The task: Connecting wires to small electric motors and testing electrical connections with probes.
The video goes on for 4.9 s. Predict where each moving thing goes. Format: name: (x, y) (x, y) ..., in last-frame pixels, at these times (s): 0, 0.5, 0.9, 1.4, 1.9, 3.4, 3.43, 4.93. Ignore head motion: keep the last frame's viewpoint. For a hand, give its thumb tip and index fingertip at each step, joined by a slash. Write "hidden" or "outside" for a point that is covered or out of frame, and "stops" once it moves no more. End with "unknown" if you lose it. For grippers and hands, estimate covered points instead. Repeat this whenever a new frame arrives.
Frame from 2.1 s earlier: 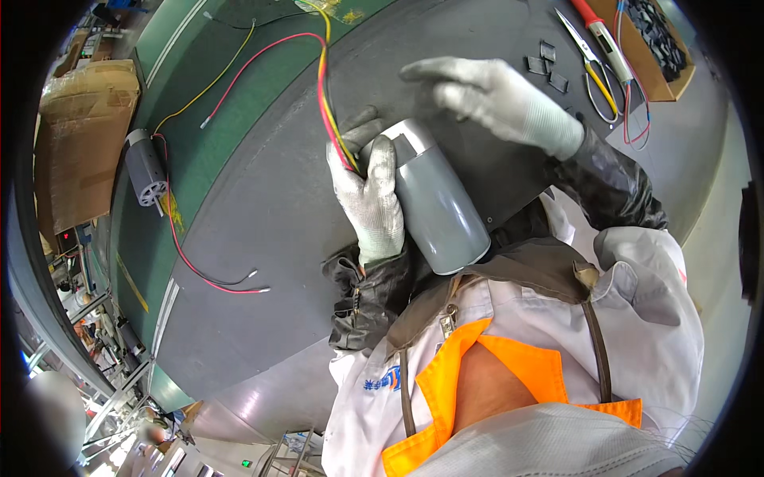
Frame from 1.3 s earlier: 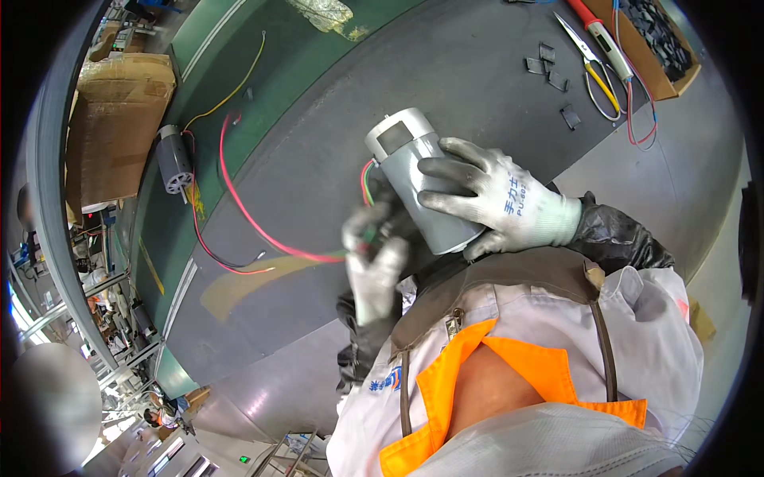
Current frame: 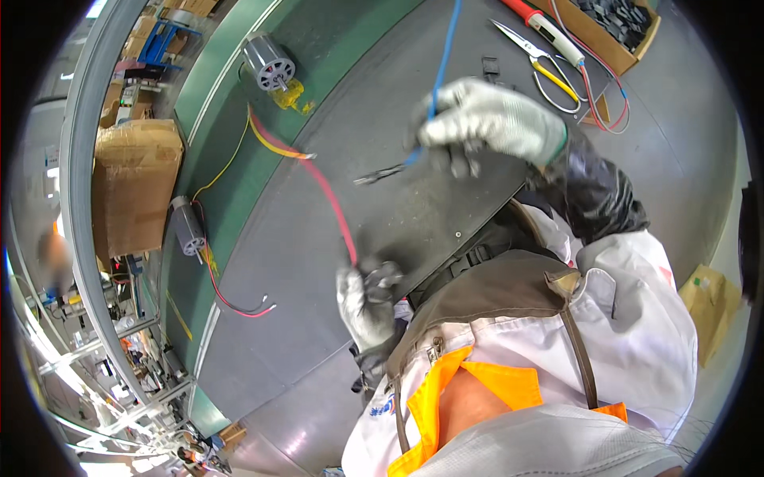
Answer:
blue test lead with clip: (394, 171) (446, 167) (432, 149) (425, 144) (416, 145) (428, 132) (427, 132) hidden
red and white test probe: (540, 24) (540, 24) (540, 24) (540, 24) (540, 24) (325, 69) (325, 68) outside
left hand: (351, 276)/(355, 254) (362, 156)/(381, 147) (367, 132)/(380, 130) (364, 132)/(380, 129) (370, 135)/(393, 129) (383, 136)/(406, 126) (382, 135)/(403, 125) (338, 137)/(316, 112)
right hand: (421, 139)/(418, 149) (455, 177)/(410, 143) (427, 162)/(391, 107) (420, 155)/(387, 104) (413, 158)/(381, 105) (348, 58)/(342, 47) (349, 59)/(346, 47) (416, 7)/outside

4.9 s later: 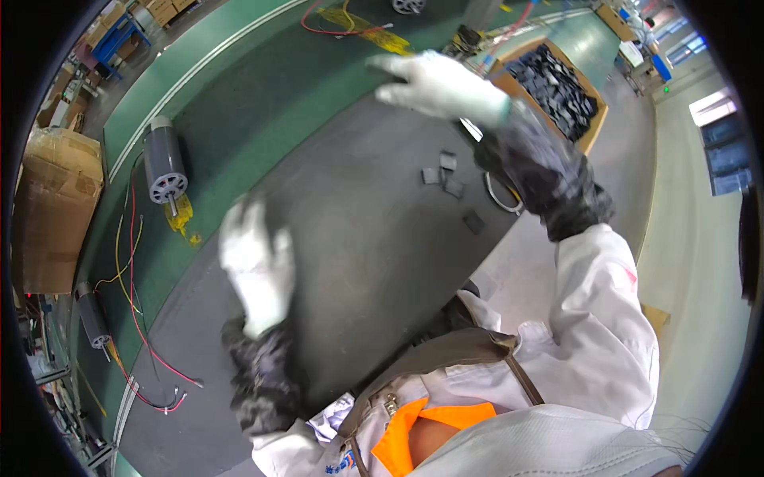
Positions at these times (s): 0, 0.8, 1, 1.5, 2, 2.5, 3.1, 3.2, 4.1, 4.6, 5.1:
grey motor with wires: (408, 5) (376, 10) (346, 74) (397, 292) (410, 273) (403, 266) (412, 243) (417, 234) (421, 221) (434, 203) (453, 188)
small black plastic cover: (430, 175) (430, 175) (430, 175) (430, 175) (401, 191) (372, 225) (369, 223) (373, 220) (360, 206) (373, 198) (394, 191)
left hand: (275, 233)/(256, 202) (338, 180)/(332, 156) (320, 173)/(313, 153) (315, 239)/(317, 218) (332, 231)/(335, 209) (336, 225)/(340, 205) (353, 216)/(351, 199) (355, 213)/(354, 196) (361, 207)/(347, 186) (354, 210)/(360, 179) (379, 195)/(390, 165)
right hand: (389, 92)/(386, 61) (405, 13)/outside (372, 104)/(372, 60) (470, 198)/(461, 177) (421, 181)/(411, 170) (387, 211)/(377, 212) (384, 208)/(364, 206) (383, 211)/(372, 218) (374, 195)/(363, 177) (396, 177)/(377, 174) (412, 174)/(398, 171)

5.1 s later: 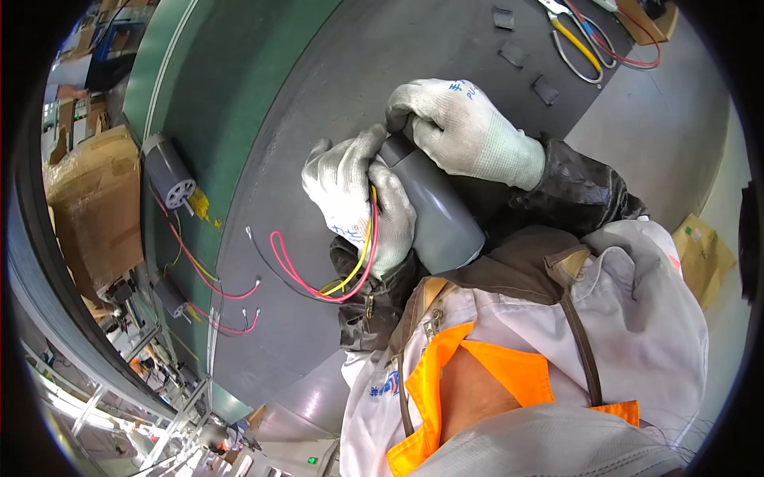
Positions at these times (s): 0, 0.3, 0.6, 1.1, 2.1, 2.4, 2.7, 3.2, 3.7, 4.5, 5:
grey motor with wires: (430, 203) (448, 186) (455, 178) (424, 187) (448, 168) (453, 169) (455, 169) (449, 172) (437, 155) outside outside
small black plastic cover: (395, 149) (423, 103) hidden hidden hidden hidden hidden hidden hidden hidden hidden
small black plastic cover: (544, 89) (522, 87) (495, 85) (440, 85) (409, 116) (409, 120) (410, 122) (410, 122) (395, 103) hidden hidden
left hand: (372, 165)/(374, 131) (445, 141)/(412, 75) (419, 117)/(419, 86) (354, 149)/(347, 121) (386, 114)/(378, 96) unknown
right hand: (416, 122)/(398, 121) (535, 102)/(520, 78) (561, 107)/(554, 77) (472, 72)/(446, 54) (419, 90)/(362, 54) (430, 105)/(418, 101) (428, 105)/(429, 106) (430, 67)/(410, 63) (419, 73)/(401, 56) (379, 36)/(348, 10) outside

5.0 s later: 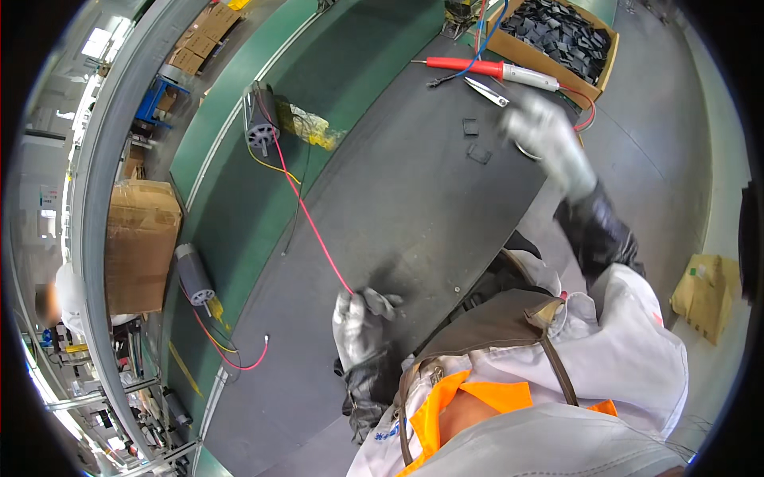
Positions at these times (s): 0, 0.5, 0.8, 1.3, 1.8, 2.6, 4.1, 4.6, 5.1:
blue test lead with clip: (441, 81) (428, 224) (417, 218) (410, 216) (406, 198) (446, 194) (432, 194) (483, 96) (460, 50)
red and white test probe: (501, 72) (501, 72) (501, 72) (501, 72) (501, 72) (328, 117) (511, 74) (523, 64) (523, 64)
left hand: (357, 298)/(367, 276) (370, 248)/(379, 228) (345, 217)/(363, 197) (360, 215)/(379, 192) (366, 221)/(380, 197) (387, 219)/(410, 192) (377, 220)/(402, 200) (277, 295)/(269, 300) (383, 169)/(365, 137)
right hand: (501, 123)/(491, 93) (438, 214)/(439, 217) (430, 233)/(390, 205) (414, 225)/(378, 184) (485, 121)/(463, 76) (361, 92)/(358, 93) (518, 116)/(499, 60) (518, 69)/(514, 70) (379, 19)/(375, 4)

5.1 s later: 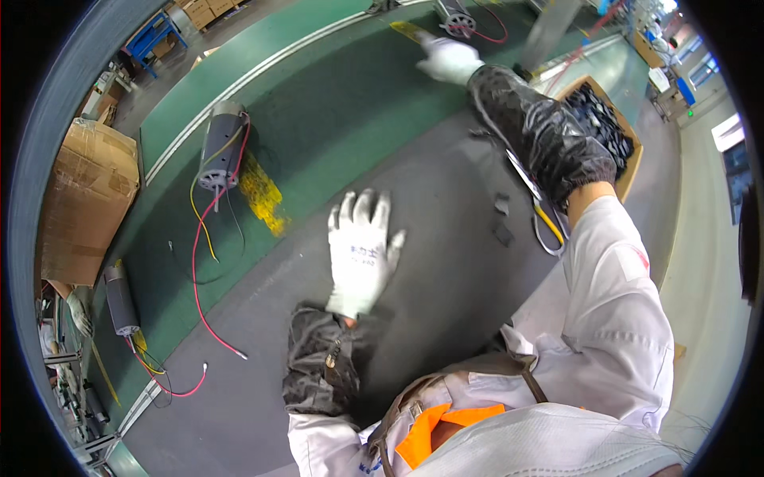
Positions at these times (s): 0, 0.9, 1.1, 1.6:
grey motor with wires: (455, 17) (405, 79) (426, 226) (467, 327)
left hand: (383, 233)/(378, 196) (352, 215)/(340, 193) (339, 201)/(327, 177) (403, 277)/(389, 250)
right hand: (424, 61)/(425, 42) (398, 100)/(396, 99) (435, 264)/(428, 207) (522, 231)/(514, 212)

